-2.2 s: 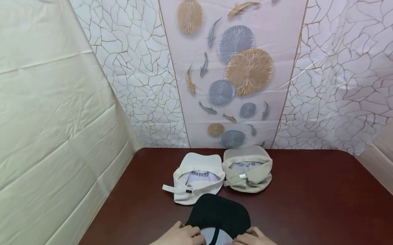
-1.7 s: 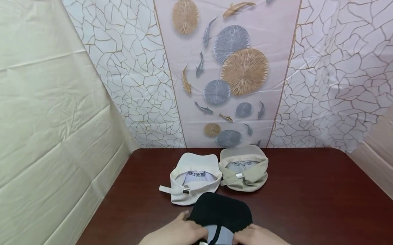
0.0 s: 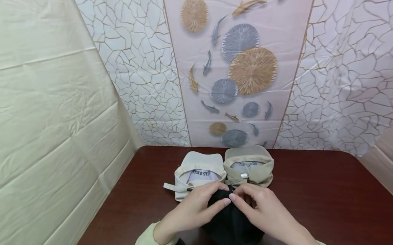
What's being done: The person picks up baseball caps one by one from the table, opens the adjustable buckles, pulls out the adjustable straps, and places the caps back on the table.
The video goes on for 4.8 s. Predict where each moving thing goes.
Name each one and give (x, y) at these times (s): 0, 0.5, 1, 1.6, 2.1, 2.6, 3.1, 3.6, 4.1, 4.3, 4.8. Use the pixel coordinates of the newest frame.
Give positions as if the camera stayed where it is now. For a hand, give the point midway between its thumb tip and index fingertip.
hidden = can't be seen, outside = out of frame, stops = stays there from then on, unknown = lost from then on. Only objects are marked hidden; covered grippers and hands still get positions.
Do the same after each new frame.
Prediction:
left hand: (233, 196) (235, 202) (237, 207) (239, 210) (237, 212) (230, 201) (223, 194) (225, 198) (224, 201) (225, 202) (229, 203)
right hand: (236, 198) (239, 204) (242, 207) (241, 208) (243, 206) (245, 200) (234, 193) (237, 198) (238, 199) (239, 200) (241, 203)

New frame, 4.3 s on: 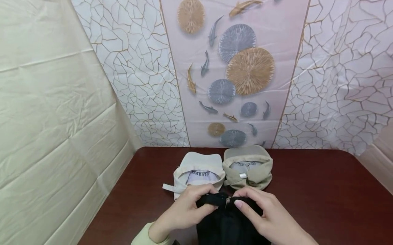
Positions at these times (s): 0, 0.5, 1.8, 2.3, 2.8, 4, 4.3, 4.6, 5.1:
black baseball cap: (230, 223) (232, 226) (228, 233) (232, 234) (227, 231) (228, 238) (228, 242) (226, 242) (235, 240)
left hand: (223, 203) (227, 203) (227, 214) (233, 215) (220, 196) (233, 222) (232, 228) (229, 229) (220, 216)
right hand: (237, 201) (239, 203) (245, 215) (245, 212) (246, 209) (242, 222) (244, 226) (243, 227) (249, 216)

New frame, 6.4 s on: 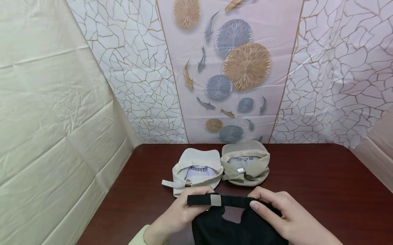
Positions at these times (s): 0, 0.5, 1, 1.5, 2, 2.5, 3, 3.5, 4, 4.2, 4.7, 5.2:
black baseball cap: (236, 228) (238, 229) (225, 234) (219, 237) (226, 237) (230, 233) (230, 232) (222, 226) (222, 227) (221, 226) (221, 226) (260, 226)
left hand: (215, 204) (215, 203) (226, 210) (226, 222) (230, 229) (230, 224) (234, 225) (206, 206) (202, 202) (204, 200) (206, 200) (204, 204)
right hand: (254, 202) (259, 198) (243, 209) (239, 225) (240, 231) (246, 228) (242, 229) (285, 209) (285, 209) (271, 213) (251, 220) (308, 213)

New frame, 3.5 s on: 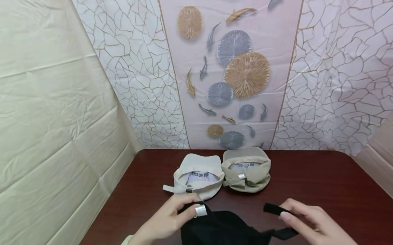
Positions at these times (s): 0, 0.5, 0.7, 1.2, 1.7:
black baseball cap: (222, 230) (221, 230) (221, 229) (221, 230) (259, 229)
right hand: (284, 214) (285, 214) (271, 218) (251, 224) (307, 217)

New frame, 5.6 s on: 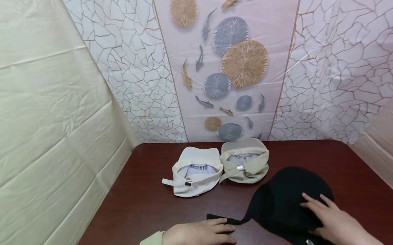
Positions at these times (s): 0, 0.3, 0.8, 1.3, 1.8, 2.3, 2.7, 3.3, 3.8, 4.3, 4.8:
black baseball cap: (291, 205) (298, 184) (298, 167) (302, 167) stops
khaki baseball cap: (244, 161) (244, 161) (244, 161) (244, 161) (244, 161) (243, 174) (239, 188) (243, 205) (242, 208) (241, 210) (239, 210)
left hand: (232, 244) (230, 244) (229, 244) (232, 215) (245, 167) (241, 189) (232, 202) (231, 188) (234, 185) (236, 188) (232, 184)
right hand: (305, 216) (314, 188) (310, 167) (311, 167) (254, 166) (251, 188) (249, 203) (246, 184) (241, 190) (243, 190) (243, 183)

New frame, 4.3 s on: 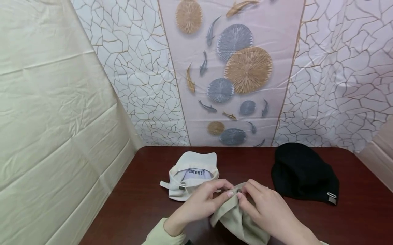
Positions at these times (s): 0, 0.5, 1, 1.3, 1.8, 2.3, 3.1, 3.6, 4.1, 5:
left hand: (237, 193) (233, 189) (234, 193) (232, 200) (230, 200) (228, 201) (234, 210) (230, 210) (232, 214) (232, 214)
right hand: (244, 196) (244, 189) (242, 197) (242, 203) (247, 203) (249, 204) (246, 218) (245, 217) (245, 220) (243, 222)

